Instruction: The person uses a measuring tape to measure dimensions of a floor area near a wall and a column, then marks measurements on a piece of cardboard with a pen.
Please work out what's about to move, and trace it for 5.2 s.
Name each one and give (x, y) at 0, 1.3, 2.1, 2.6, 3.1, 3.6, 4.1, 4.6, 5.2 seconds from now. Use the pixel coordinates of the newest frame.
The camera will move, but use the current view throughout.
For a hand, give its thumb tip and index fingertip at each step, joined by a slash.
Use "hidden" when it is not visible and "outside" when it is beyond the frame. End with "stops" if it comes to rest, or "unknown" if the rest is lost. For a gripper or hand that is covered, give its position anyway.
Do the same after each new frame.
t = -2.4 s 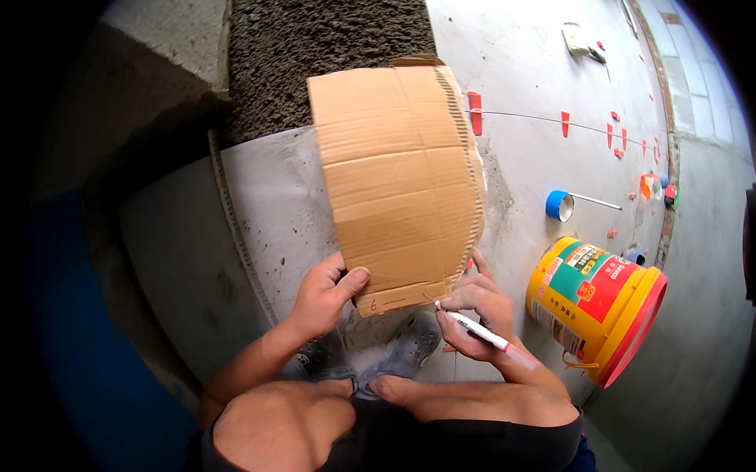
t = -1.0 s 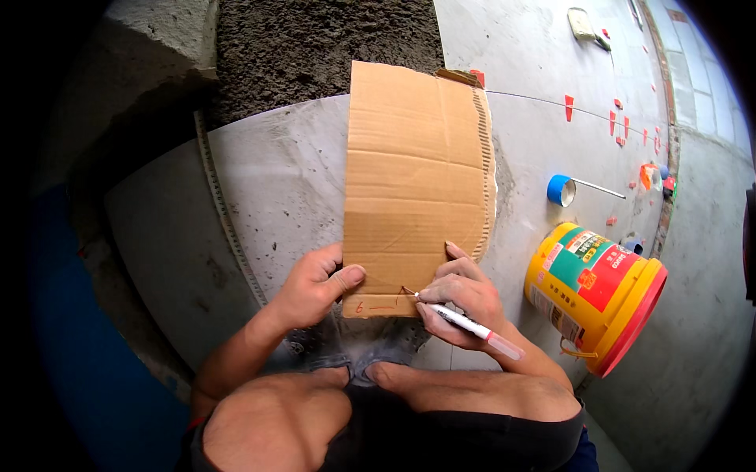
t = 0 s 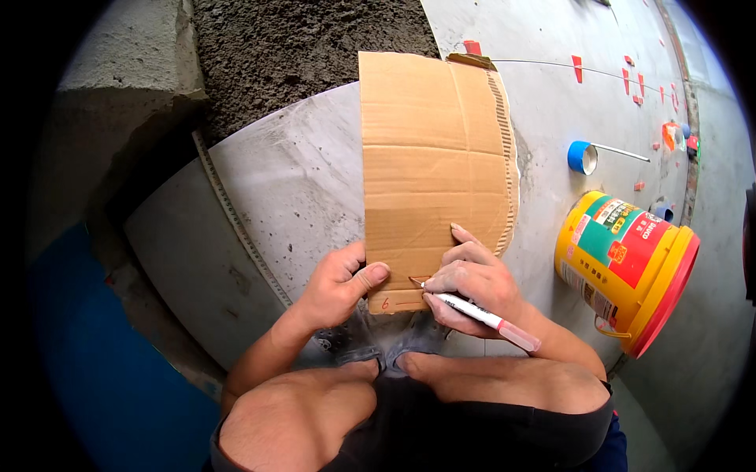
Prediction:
brown cardboard piece: (437, 183) (439, 185) (441, 184) (448, 144) (500, 121) (490, 100) (498, 86) stops
white and red marker pen: (478, 314) (476, 312) (562, 226) (550, 214) (573, 184) (565, 162) (487, 233) (460, 236) (378, 308)
long steel ruler: (254, 256) (254, 256) (254, 256) (254, 256) (254, 256) (248, 268) (262, 243) (273, 250) outside
left hand: (385, 267)/(396, 256) (392, 275)/(403, 261) (387, 270)/(398, 260) (383, 247)/(390, 237) (274, 271)/(258, 274) (270, 282)/(264, 274) (289, 266)/(295, 275) (294, 258)/(304, 273) unknown
right hand: (434, 292)/(436, 289) (427, 291)/(427, 283) (527, 193)/(527, 172) (514, 188)/(528, 168) (549, 156)/(559, 149) (545, 136)/(550, 133) (464, 201)/(468, 205) (431, 211)/(438, 206) (289, 253)/(276, 253)

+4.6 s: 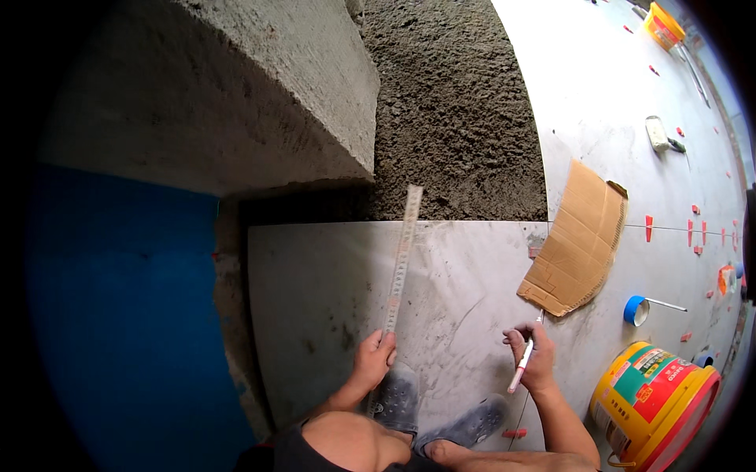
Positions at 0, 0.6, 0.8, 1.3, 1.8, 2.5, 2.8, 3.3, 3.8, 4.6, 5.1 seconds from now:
brown cardboard piece: (579, 242) (579, 242) (579, 242) (579, 242) (579, 262) (499, 322) (488, 320) (494, 315) (492, 315) (491, 314) (486, 315)
white and red marker pen: (524, 358) (470, 372) (724, 246) hidden (694, 288) (655, 213) (640, 208) (627, 225) (615, 217) (619, 210) (625, 207)
long steel ruler: (391, 319) (561, 207) (685, 240) hidden (652, 223) (612, 189) (602, 193) (591, 207) (592, 195) stops
left hand: (393, 332)/(395, 346) (697, 100)/(678, 97) unknown
right hand: (510, 333)/(516, 331) (447, 319)/(428, 318) (735, 193)/(715, 162) unknown

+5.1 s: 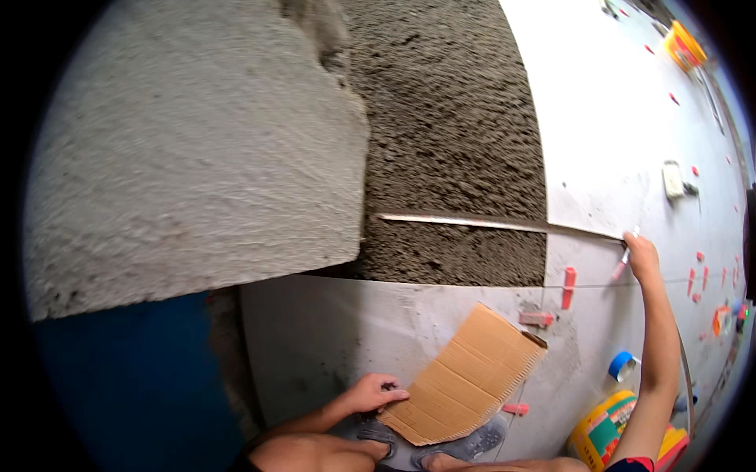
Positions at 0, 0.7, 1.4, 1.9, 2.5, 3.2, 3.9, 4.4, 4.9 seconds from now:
brown cardboard piece: (465, 380) (464, 378) (471, 377) (471, 376) (471, 379) (486, 399) (477, 399) stops
white and red marker pen: (626, 256) (623, 256) (619, 259) (618, 255) (634, 248) (481, 466) (475, 469) (477, 465) (494, 459)
long steel ruler: (593, 234) (589, 234) (596, 235) (595, 233) (578, 233) stops
left hand: (407, 395)/(399, 397) (408, 394)/(400, 396) (401, 395)/(393, 397) (402, 395)/(395, 397) (409, 401)/(413, 396) (462, 393)/(475, 391) stops
right hand: (631, 244)/(629, 245) (627, 242)/(627, 244) (626, 244)/(624, 244) (624, 241)/(623, 241) (633, 235)/(636, 220) (449, 455)/(460, 451) (443, 454)/(455, 455) (445, 449)/(459, 448) (454, 450)/(467, 449)

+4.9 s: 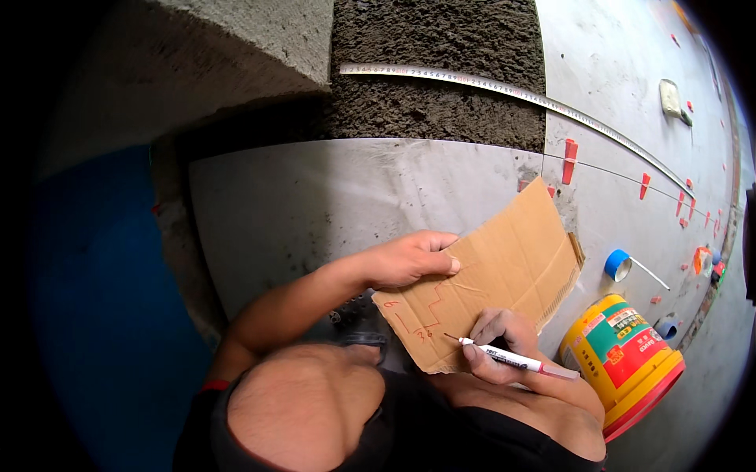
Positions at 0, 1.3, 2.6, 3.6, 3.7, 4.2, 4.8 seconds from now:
brown cardboard piece: (484, 274) (565, 291) (728, 179) (644, 92) (630, 90) (610, 101) (610, 101)
white and red marker pen: (514, 359) hidden hidden hidden hidden outside outside
long steel ruler: (574, 114) hidden hidden outside outside outside outside
left hand: (461, 265)/(476, 267) (355, 414)/(371, 403) unknown

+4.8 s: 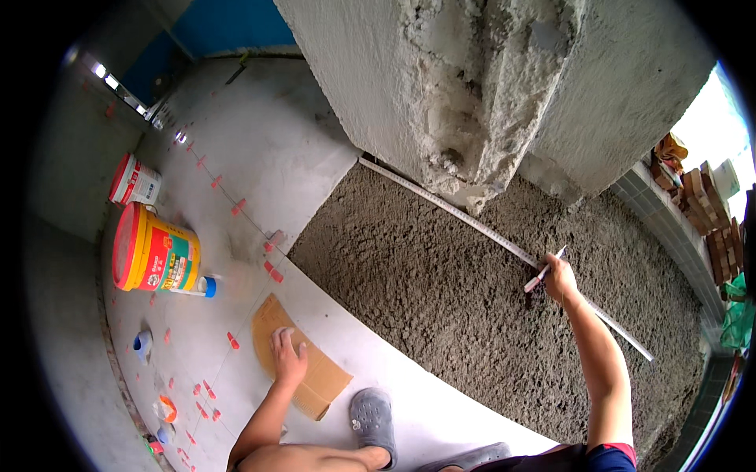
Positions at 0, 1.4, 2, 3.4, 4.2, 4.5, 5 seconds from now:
long steel ruler: (520, 254) (516, 248) (516, 248) (510, 236) (515, 245) stops
left hand: (302, 347)/(292, 331) (292, 365)/(281, 350) (293, 361)/(282, 347) outside/(390, 449) (413, 466)/(401, 451) outside/(401, 454) outside/(402, 454)

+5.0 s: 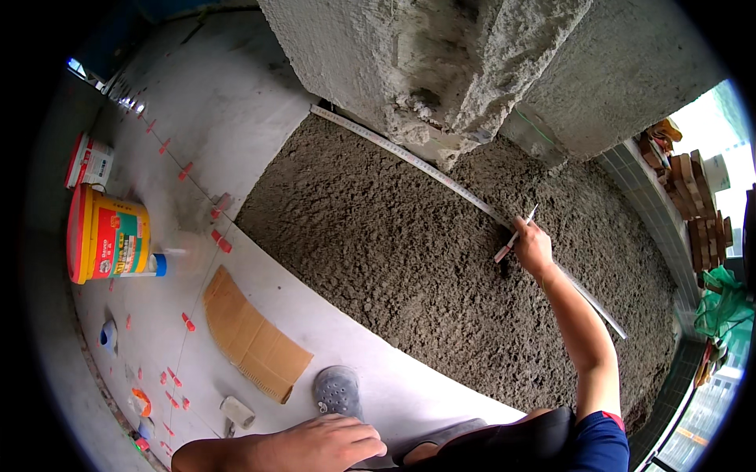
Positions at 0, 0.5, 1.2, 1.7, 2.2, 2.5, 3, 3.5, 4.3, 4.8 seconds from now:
long steel ruler: (487, 209) (492, 208) (474, 191) (473, 190) (473, 191) (475, 192) (473, 191) (475, 193) (488, 207) (487, 207)

